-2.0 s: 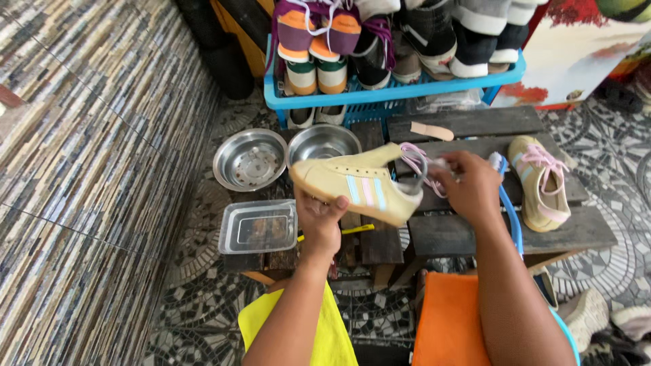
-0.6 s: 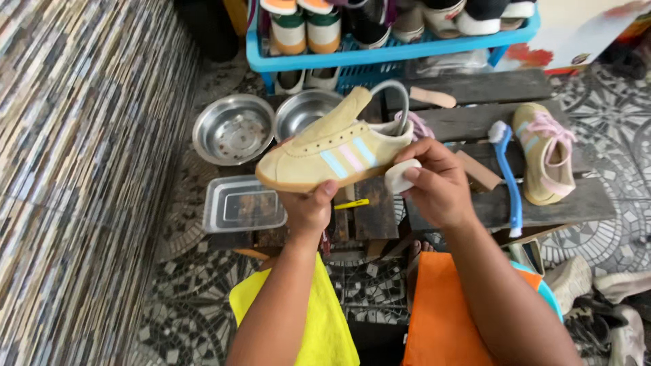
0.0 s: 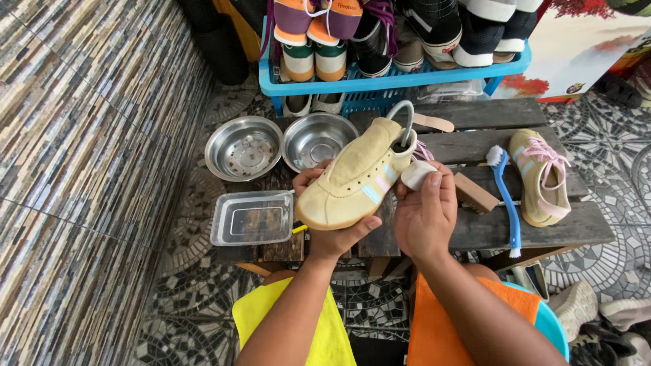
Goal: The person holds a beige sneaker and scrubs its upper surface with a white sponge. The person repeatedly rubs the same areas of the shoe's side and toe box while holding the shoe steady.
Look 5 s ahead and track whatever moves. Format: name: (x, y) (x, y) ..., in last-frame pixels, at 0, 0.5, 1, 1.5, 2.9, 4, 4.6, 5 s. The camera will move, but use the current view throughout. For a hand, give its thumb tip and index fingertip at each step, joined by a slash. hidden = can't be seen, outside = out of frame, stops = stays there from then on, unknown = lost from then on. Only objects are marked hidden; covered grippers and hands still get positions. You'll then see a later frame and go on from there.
unlaced beige sneaker with pastel stripes: (356, 183) (389, 193) (341, 182) (318, 186) (267, 331) (268, 327) (272, 324) (264, 330)
small white sponge: (418, 175) (432, 168) (414, 172) (297, 320) hidden (340, 309) (339, 313) (310, 310)
yellow cloth: (300, 325) (300, 325) (300, 325) (310, 341) (312, 338) (319, 335) (321, 335) (320, 342)
left hand: (382, 221)/(322, 174) (361, 236)/(361, 191) (345, 193)/(320, 160) (323, 207)/(299, 156) outside/(230, 301) outside/(231, 300) outside/(238, 297) outside/(240, 300)
right hand: (439, 176)/(428, 166) (449, 172)/(434, 164) (428, 166)/(424, 162) (293, 327)/(297, 313) (342, 300)/(335, 292) (337, 320)/(338, 301) (338, 323)/(341, 307) (311, 316)/(316, 307)

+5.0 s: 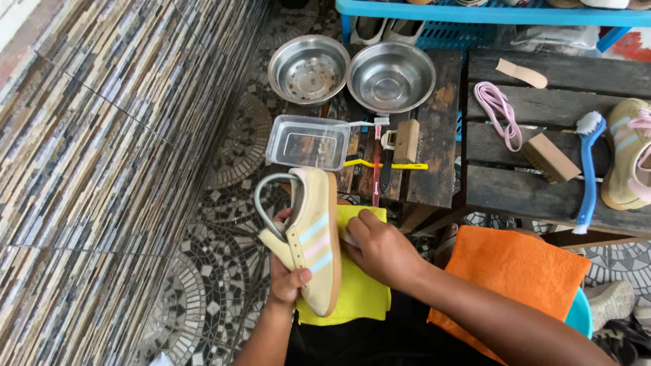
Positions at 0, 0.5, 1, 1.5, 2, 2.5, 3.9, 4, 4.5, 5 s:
unlaced beige sneaker with pastel stripes: (310, 242) (311, 239) (440, 138) (457, 123) (440, 144) (448, 158) (451, 146) (449, 145) (445, 149) (443, 149)
small white sponge: (349, 238) (432, 222) (499, 108) (513, 114) (516, 98) (514, 90) (495, 99) (490, 102) (490, 96) (477, 103)
yellow cloth: (351, 268) (346, 241) stops
left hand: (307, 271)/(290, 213) (307, 260)/(294, 203) (433, 108)/(442, 94) (460, 115)/(465, 70) (440, 136)/(441, 102) (445, 149)/(451, 120) (454, 140)/(464, 101) (453, 138)/(463, 101) (448, 137)/(454, 107) (445, 137)/(449, 117)
right hand: (348, 243)/(356, 236) (431, 231)/(428, 218) (498, 121)/(507, 94) (516, 127)/(511, 99) (511, 105)/(525, 79) (508, 96)/(520, 72) (485, 113)/(503, 84) (483, 114)/(500, 85) (483, 107)/(498, 80) (463, 117)/(482, 84)

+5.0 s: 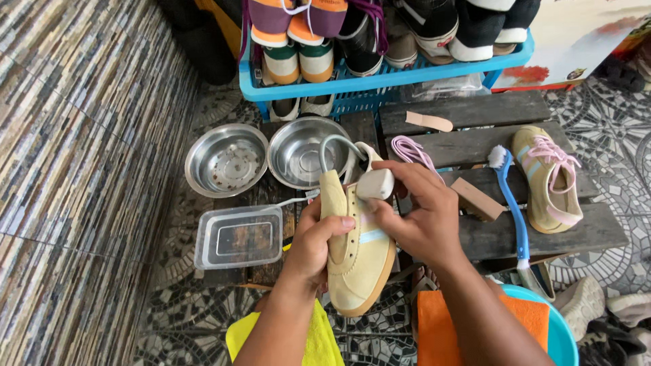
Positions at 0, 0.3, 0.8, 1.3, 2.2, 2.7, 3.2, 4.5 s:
small white sponge: (375, 184) (379, 186) (401, 174) (386, 182) (381, 187) (385, 176) (377, 181) (376, 185)
left hand: (355, 223)/(358, 195) (355, 228)/(360, 197) (353, 234)/(356, 189) (351, 232)/(354, 191) (351, 230)/(355, 188) (353, 230)/(354, 188) (355, 228)/(355, 184) (353, 233)/(364, 183)
right hand: (367, 200)/(375, 166) (374, 200)/(384, 167) (395, 188)/(408, 157) (380, 195)/(392, 164) (377, 201)/(383, 165) (380, 188)/(387, 158) (375, 196)/(379, 166) (370, 197)/(378, 168)

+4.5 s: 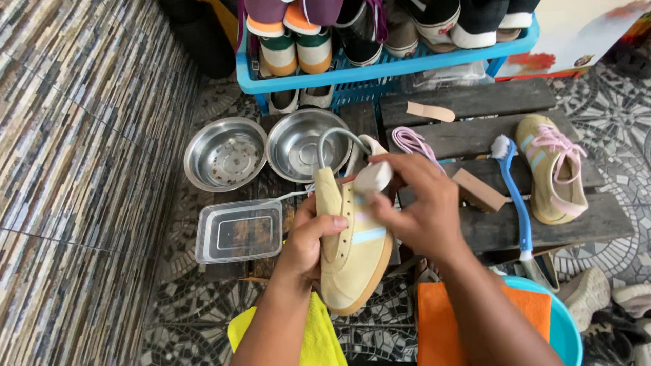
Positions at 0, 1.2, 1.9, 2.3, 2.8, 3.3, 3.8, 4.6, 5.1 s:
small white sponge: (373, 178) (385, 165) (377, 183) (377, 174) (373, 178) (369, 191) (379, 173) (358, 211) (375, 176)
left hand: (350, 227)/(361, 176) (357, 231)/(358, 195) (358, 230)/(356, 195) (361, 226)/(358, 190) (359, 227)/(358, 193) (356, 225)/(357, 193) (361, 229)/(362, 196) (343, 209)/(351, 186) (349, 204)/(356, 183)
right hand: (367, 191)/(374, 161) (383, 181)/(389, 147) (375, 199)/(383, 164) (375, 187)/(382, 155) (368, 188)/(374, 158) (362, 205)/(363, 174) (376, 186)/(382, 154) (353, 232)/(351, 191) (371, 191)/(375, 159)

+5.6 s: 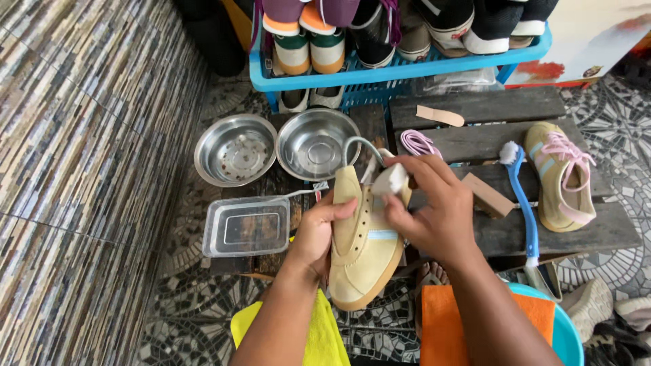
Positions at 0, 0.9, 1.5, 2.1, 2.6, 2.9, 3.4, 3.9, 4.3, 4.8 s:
small white sponge: (390, 180) (395, 179) (413, 171) (389, 177) (399, 179) (393, 180) (388, 182) (422, 160) (423, 159) (420, 168)
left hand: (362, 203)/(367, 178) (352, 206)/(361, 183) (352, 208)/(369, 178) (354, 205)/(373, 176) (353, 208)/(365, 180) (351, 207)/(362, 181) (349, 203)/(362, 175) (349, 215)/(370, 184) (348, 215)/(372, 180) (333, 212)/(361, 180)
right hand: (386, 191)/(391, 164) (388, 194)/(394, 165) (407, 184)/(420, 156) (386, 193)/(393, 160) (392, 192)/(403, 159) (388, 193)/(397, 161) (384, 200)/(389, 168) (416, 171)/(424, 145) (418, 169)/(426, 147) (411, 184)/(417, 154)

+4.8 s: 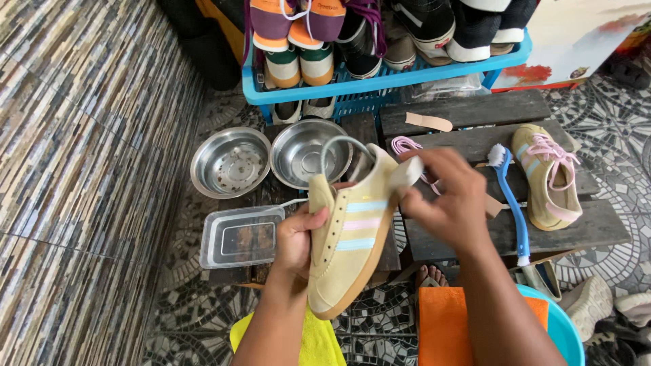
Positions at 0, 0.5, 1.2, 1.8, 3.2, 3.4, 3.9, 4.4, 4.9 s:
small white sponge: (406, 173) (396, 180) (396, 176) (396, 163) (380, 174) (376, 182) (384, 174) (376, 180) (375, 179)
left hand: (324, 218)/(351, 187) (323, 217)/(353, 182) (332, 220)/(361, 186) (337, 214)/(356, 186) (341, 210)/(349, 182) (342, 211)/(351, 181) (343, 211)/(351, 183) (337, 213)/(350, 183) (331, 212)/(355, 184)
right hand: (398, 188)/(402, 159) (390, 195)/(393, 166) (389, 191)/(395, 160) (392, 176)/(402, 147) (379, 190)/(385, 156) (373, 196)/(377, 161) (380, 187)/(389, 156) (371, 193)/(378, 164) (374, 194)/(381, 167)

